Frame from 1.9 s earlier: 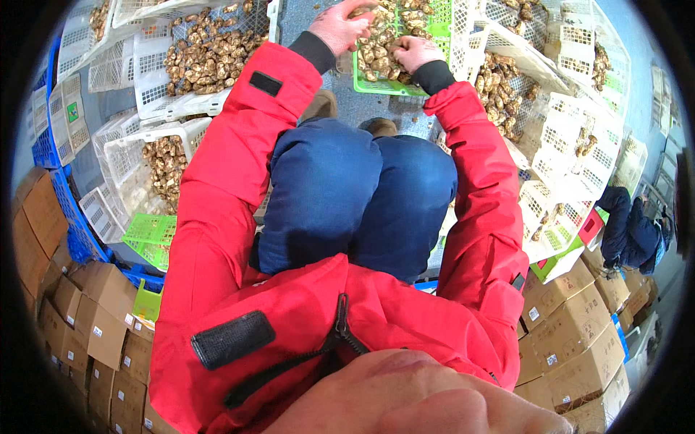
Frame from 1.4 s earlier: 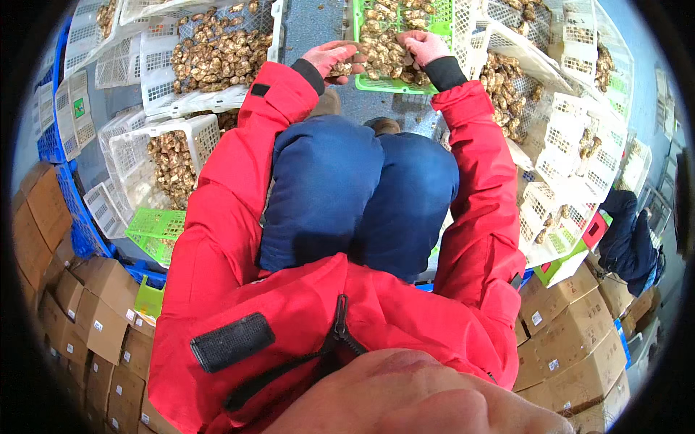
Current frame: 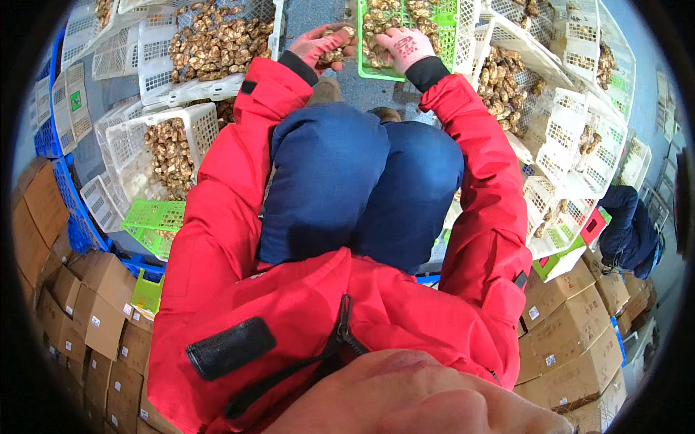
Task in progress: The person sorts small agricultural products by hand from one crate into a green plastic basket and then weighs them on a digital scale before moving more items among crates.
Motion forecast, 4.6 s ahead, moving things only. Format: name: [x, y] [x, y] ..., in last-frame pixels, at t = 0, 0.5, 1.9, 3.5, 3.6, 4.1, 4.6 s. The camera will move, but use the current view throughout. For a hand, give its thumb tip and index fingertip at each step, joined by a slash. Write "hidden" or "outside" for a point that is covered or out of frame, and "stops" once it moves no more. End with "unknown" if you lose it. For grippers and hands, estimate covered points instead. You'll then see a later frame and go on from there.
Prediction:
handful of small brown mushrooms: [331, 53] [169, 171] hidden hidden hidden hidden hidden
left hand: [341, 34]/[346, 28] [158, 159]/[160, 147] [338, 37]/[353, 48] [352, 54]/[360, 50] [350, 55]/[357, 52] [352, 52]/[358, 41] [345, 51]/[346, 40]
right hand: [388, 50]/[381, 36] [395, 52]/[395, 48] [382, 55]/[383, 42] [403, 42]/[406, 38] [397, 43]/[399, 44] [374, 45]/[371, 46] [380, 7]/[380, 6]

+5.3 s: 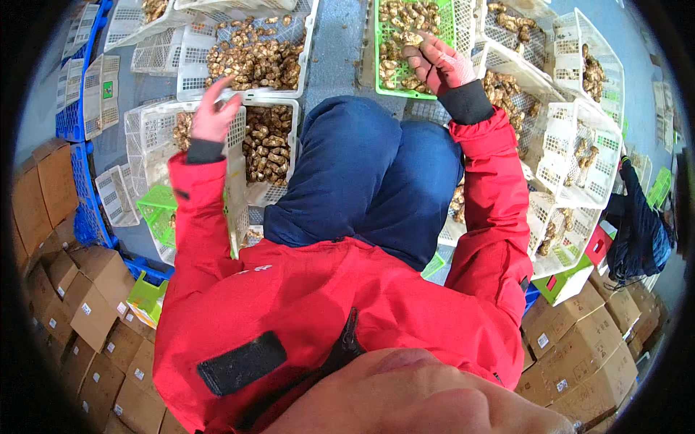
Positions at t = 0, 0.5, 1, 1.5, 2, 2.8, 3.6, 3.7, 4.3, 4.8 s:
dark-capped mushroom: [412, 39] [378, 35] [340, 42] [365, 54] [367, 63] [369, 67] hidden hidden hidden hidden
pale-stemmed mushroom: hidden hidden hidden hidden hidden hidden [388, 58] [388, 63] [360, 57] [164, 234]
left hand: [239, 102]/[232, 78] [393, 46]/[394, 31] [348, 50]/[353, 41] [368, 65]/[376, 57] [371, 72]/[378, 58] [363, 52]/[377, 59] [378, 62]/[384, 64] [376, 61]/[381, 61] [361, 64]/[361, 57] [168, 237]/[168, 230]
right hand: [430, 47]/[416, 36] [409, 42]/[389, 52] [477, 83]/[479, 81] [448, 89]/[447, 77] [405, 74]/[409, 69] [400, 64]/[406, 61] [399, 66]/[394, 49] [390, 70]/[386, 52] [434, 54]/[431, 50] [401, 61]/[401, 55]

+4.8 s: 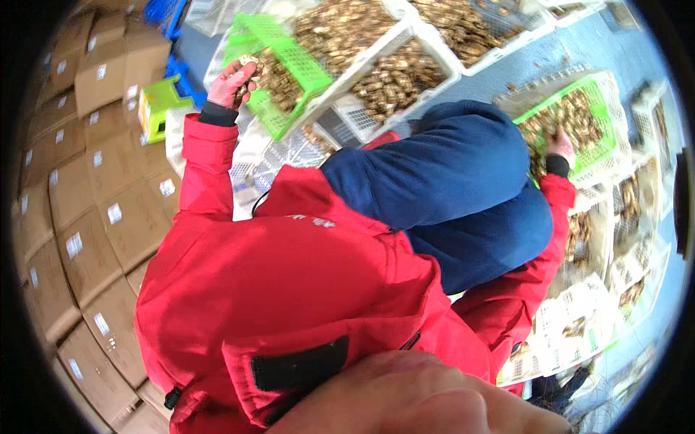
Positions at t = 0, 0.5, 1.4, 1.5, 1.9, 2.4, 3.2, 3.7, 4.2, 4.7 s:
pale-stemmed mushroom: [249, 62] [249, 93] [370, 40] [369, 39] [360, 38] hidden hidden hidden hidden hidden
dark brown mushroom: hidden [587, 144] [377, 71] [380, 63] outside hidden hidden hidden hidden hidden
cream and brown mushroom: hidden hidden hidden hidden hidden hidden [558, 118] [547, 97] [545, 106] [548, 109]
left hand: [251, 68]/[255, 62] [244, 81]/[256, 73] [350, 29]/[386, 27] [353, 28]/[390, 25] [339, 28]/[373, 23] [303, 20]/[335, 15] [551, 106]/[551, 111] [541, 94]/[547, 101] [546, 117]/[554, 105] [545, 54]/[564, 79]
right hand: [550, 135]/[554, 131] [596, 151]/[593, 136] [404, 80]/[396, 52] [389, 73]/[386, 47] [442, 3]/outside [622, 112]/[622, 101] [559, 127]/[565, 122] [577, 143]/[578, 141] [558, 122]/[560, 110] [558, 121]/[563, 109]

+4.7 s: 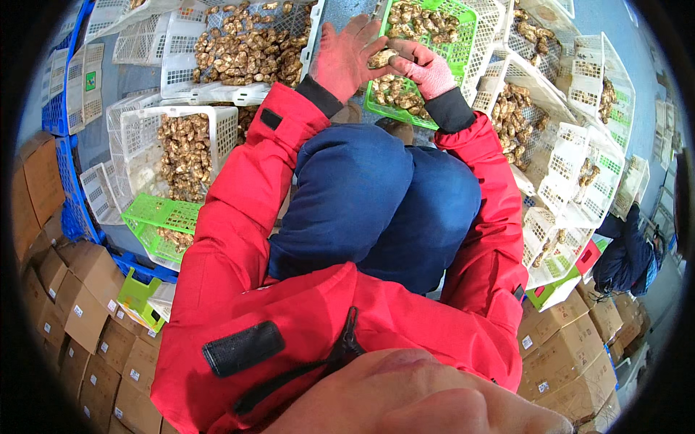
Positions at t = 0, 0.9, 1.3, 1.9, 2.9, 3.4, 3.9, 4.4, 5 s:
cream and brown mushroom: [381, 59] [375, 60] [376, 56] [350, 59] [357, 59] [353, 60] [349, 69] hidden hidden
mottled brown mushroom: hidden hidden hidden hidden hidden hidden hidden [445, 48] [441, 22]
stubby dark mushroom: hidden hidden hidden hidden hidden hidden hidden [444, 60] [439, 38]
left hand: [325, 22]/[367, 19] [318, 29]/[368, 26] [317, 28]/[368, 25] [336, 51]/[346, 46] [347, 74]/[355, 53] [346, 66]/[352, 60] [347, 65]/[353, 60] [281, 56]/[280, 47] [264, 59]/[261, 53]
right hand: [398, 61]/[395, 42] [393, 58]/[383, 50] [412, 52]/[398, 42] [421, 47]/[416, 38] [449, 30]/[448, 23] [438, 29]/[435, 20] [437, 25]/[435, 19] [458, 47]/[448, 34] [451, 26]/[438, 10]

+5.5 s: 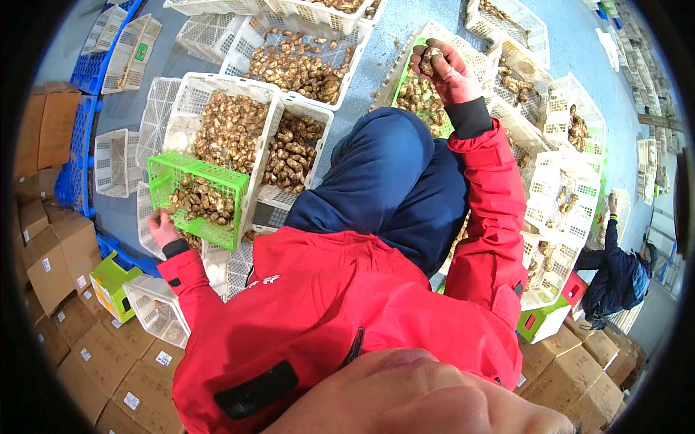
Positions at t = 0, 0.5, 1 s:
mottled brown mushroom: [432, 54] [428, 53] [366, 59]
stubby dark mushroom: [426, 67] [416, 60] [409, 52]
left hand: [164, 206]/[159, 205] [344, 88]/[352, 80] [361, 66]/[368, 66]
right hand: [440, 60]/[430, 44] [430, 55]/[423, 44] [414, 56]/[408, 48]

